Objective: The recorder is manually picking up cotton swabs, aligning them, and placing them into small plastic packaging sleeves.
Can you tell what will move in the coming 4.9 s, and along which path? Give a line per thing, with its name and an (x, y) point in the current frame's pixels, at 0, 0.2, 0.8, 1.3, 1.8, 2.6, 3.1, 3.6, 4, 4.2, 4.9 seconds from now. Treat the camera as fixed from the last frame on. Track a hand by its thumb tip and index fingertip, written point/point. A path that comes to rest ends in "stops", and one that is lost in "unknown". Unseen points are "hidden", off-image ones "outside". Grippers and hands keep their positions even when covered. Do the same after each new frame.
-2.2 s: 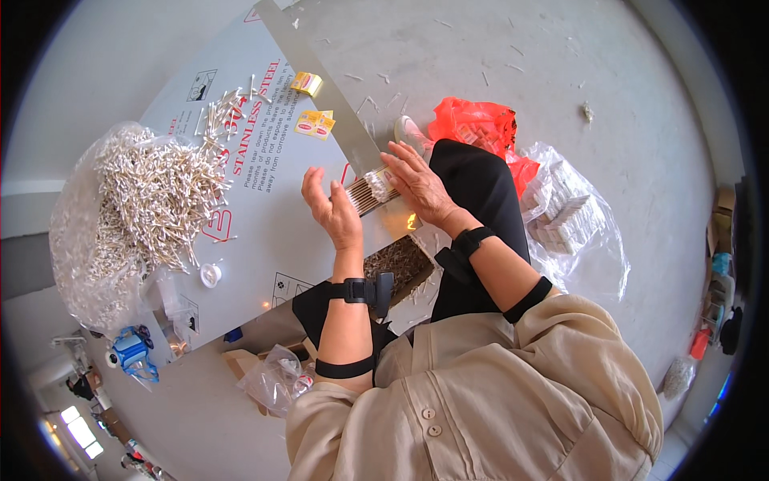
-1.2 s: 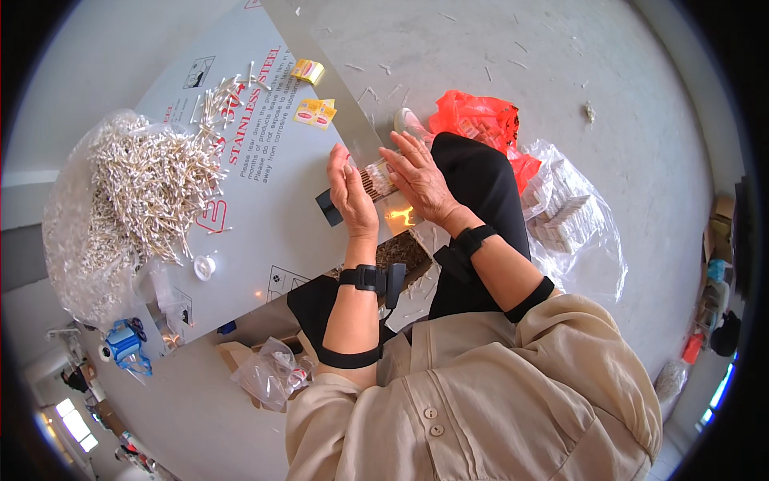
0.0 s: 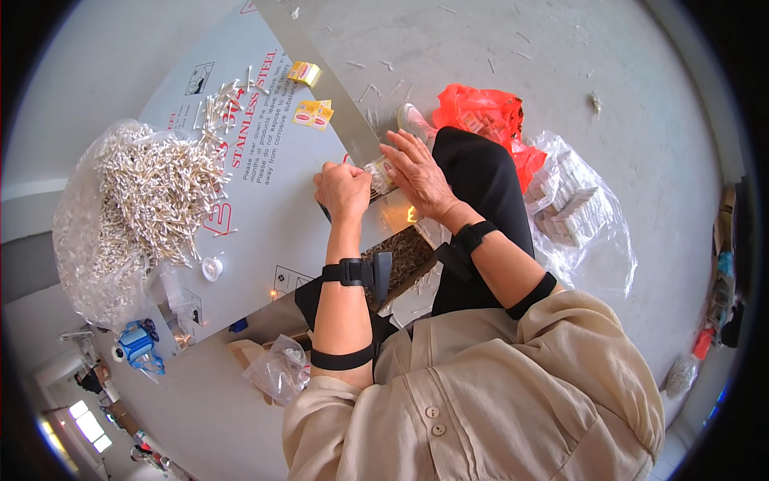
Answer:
single cotton swab: hidden hidden (341, 190) (362, 257) (227, 215) hidden hidden hidden hidden hidden hidden
left hand: (364, 176)/(362, 179) (361, 178)/(358, 183) (325, 196)/(323, 200) (337, 253)/(333, 254) (235, 218)/(235, 229) (343, 185)/(345, 182) (320, 186)/(304, 170) (322, 181)/(314, 163) (344, 173)/(343, 170) (350, 175)/(348, 173) (341, 168)/(341, 170)

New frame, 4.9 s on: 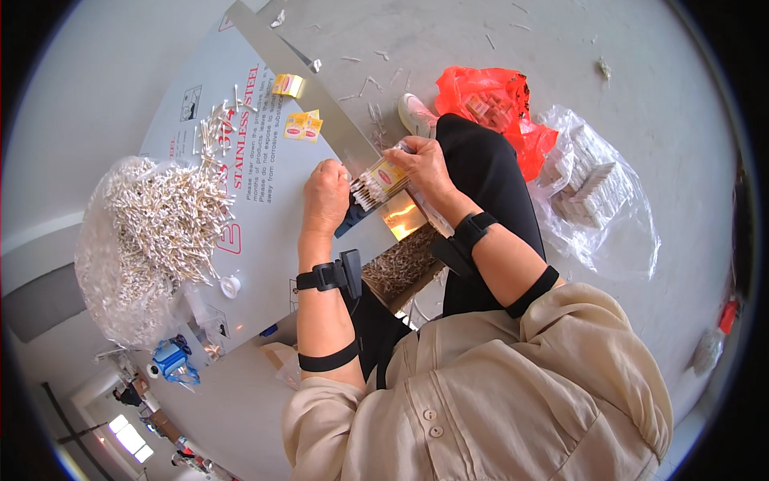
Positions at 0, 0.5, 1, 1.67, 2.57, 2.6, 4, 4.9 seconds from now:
bunch of cotton swabs: (375, 184) (376, 183) (374, 185) (375, 183) (378, 182) (378, 182) (398, 159) (404, 152)
clear plastic sleeve with yellow label: (387, 174) (387, 175) (385, 175) (388, 173) (388, 173) (388, 173) (400, 158) (404, 152)
left hand: (341, 176)/(342, 178) (345, 181)/(349, 179) (338, 180)/(338, 182) (318, 195)/(309, 176) (335, 194)/(325, 175) (336, 193)/(326, 173) (334, 183)/(347, 176) (333, 176)/(358, 167)
right hand: (386, 153)/(393, 160) (385, 153)/(392, 159) (385, 154)/(394, 160) (403, 141)/(401, 134) (394, 154)/(400, 134) (393, 154)/(400, 134) (397, 145)/(396, 131) (395, 149)/(393, 135)

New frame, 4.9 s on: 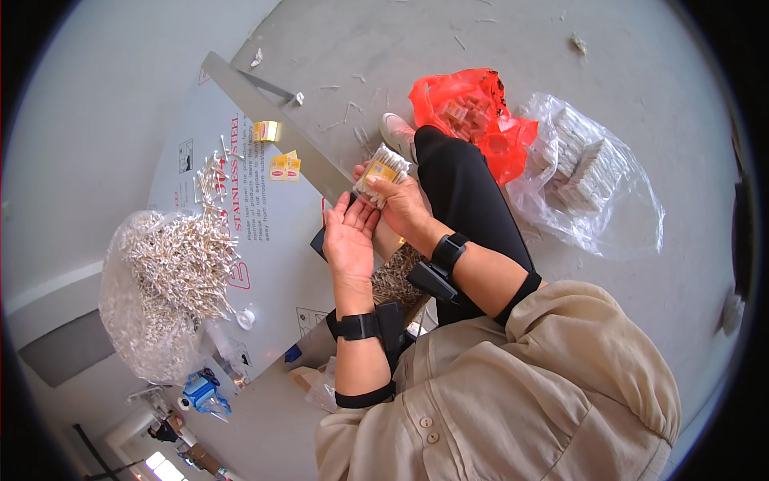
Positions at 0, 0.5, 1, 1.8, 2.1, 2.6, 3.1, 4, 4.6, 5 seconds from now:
bunch of cotton swabs: (381, 176) (411, 168) (375, 252) (349, 243) (347, 242) (347, 244) (347, 244) (340, 251) (339, 259) (374, 313)
clear plastic sleeve with yellow label: (381, 176) (411, 167) (375, 251) (348, 241) (346, 240) (347, 241) (346, 243) (339, 250) (338, 258) (372, 312)
left hand: (318, 210)/(343, 197) (364, 215)/(351, 194) (369, 269)/(363, 253) (337, 243)/(333, 248) (338, 237)/(338, 240) (348, 230)/(343, 231) (346, 231)/(342, 232) (340, 255)/(329, 249) (332, 272)/(335, 272) (355, 319)/(353, 321)
right hand: (370, 175)/(369, 161) (409, 151)/(402, 150) (363, 230)/(356, 237) (356, 229)/(361, 228) (346, 236)/(346, 227) (357, 234)/(354, 232) (357, 235)/(355, 232) (355, 244)/(349, 241) (354, 258)/(355, 254) (375, 292)/(374, 290)

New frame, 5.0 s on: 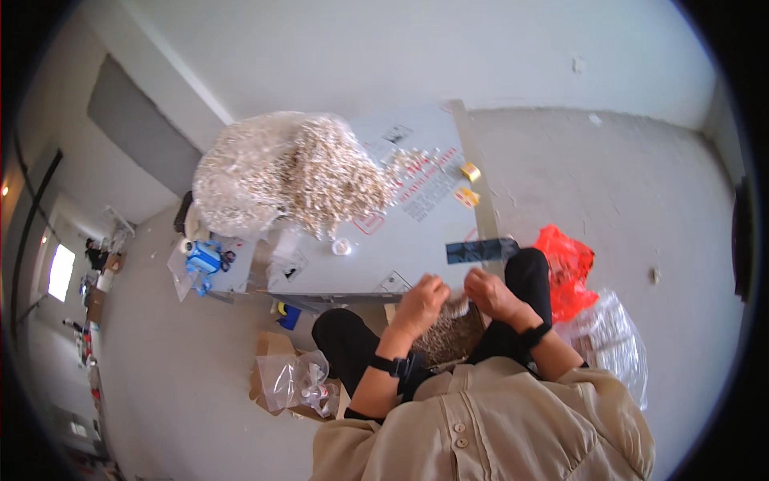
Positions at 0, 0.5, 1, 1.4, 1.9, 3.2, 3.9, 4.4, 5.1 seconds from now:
bunch of cotton swabs: (455, 305) (460, 316) (466, 322) (463, 294) (458, 268) (469, 278) (470, 310) (448, 297) (450, 271)
clear plastic sleeve with yellow label: (455, 304) (460, 315) (465, 320) (463, 294) (457, 267) (468, 276) (469, 309) (448, 297) (451, 271)
left hand: (442, 299)/(440, 299) (451, 314)/(450, 312) (459, 314)/(455, 310) (458, 291)/(455, 289) (459, 259)/(457, 251) (467, 262)/(469, 258) (466, 295)/(465, 285) (458, 308)/(453, 286) (440, 262)/(446, 256)
right hand: (467, 294)/(470, 291) (469, 312)/(473, 308) (472, 311)/(474, 307) (473, 280)/(474, 279) (471, 261)/(475, 262) (471, 267)/(477, 266) (481, 292)/(487, 291) (464, 298)/(471, 294) (462, 272)/(464, 269)

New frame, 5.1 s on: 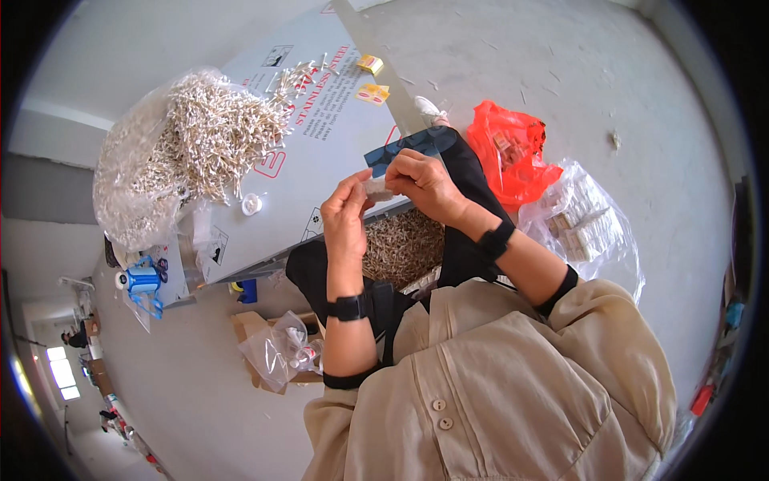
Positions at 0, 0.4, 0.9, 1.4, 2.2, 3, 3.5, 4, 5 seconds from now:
bunch of cotton swabs: (379, 190) (380, 181) (388, 183) (384, 183) (390, 179) (387, 180) (385, 180) (387, 181) hidden
clear plastic sleeve with yellow label: (379, 189) (380, 180) (387, 182) (384, 182) (390, 177) stops
left hand: (361, 182)/(368, 172) (364, 178)/(370, 169) (379, 177)/(380, 173) (393, 176)/(388, 170) (377, 180)/(376, 176) (377, 184)/(380, 172) (375, 182)/(380, 170) (379, 177)/(380, 169) (381, 172)/(381, 169)

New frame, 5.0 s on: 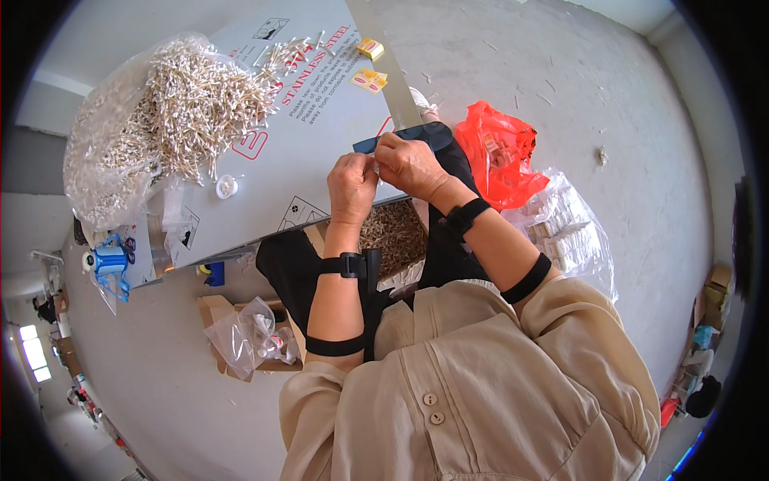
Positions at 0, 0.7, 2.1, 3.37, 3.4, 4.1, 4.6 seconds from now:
bunch of cotton swabs: hidden (379, 169) (371, 171) (378, 190) (376, 192) (383, 200) (390, 180)
clear plastic sleeve with yellow label: (375, 168) (379, 168) (373, 172) (378, 192) (376, 194) (382, 202) (390, 182)
left hand: (369, 164)/(370, 161) (366, 170)/(364, 171) (386, 204)/(380, 167) (396, 190)/(381, 184) (398, 194)/(382, 185) (414, 206)/(396, 182) (383, 187)/(376, 162)
right hand: (381, 166)/(384, 162) (389, 167)/(395, 165) (396, 191)/(397, 189) (379, 214)/(380, 204) (380, 215)/(381, 204) (384, 218)/(389, 204) (388, 205)/(387, 203)

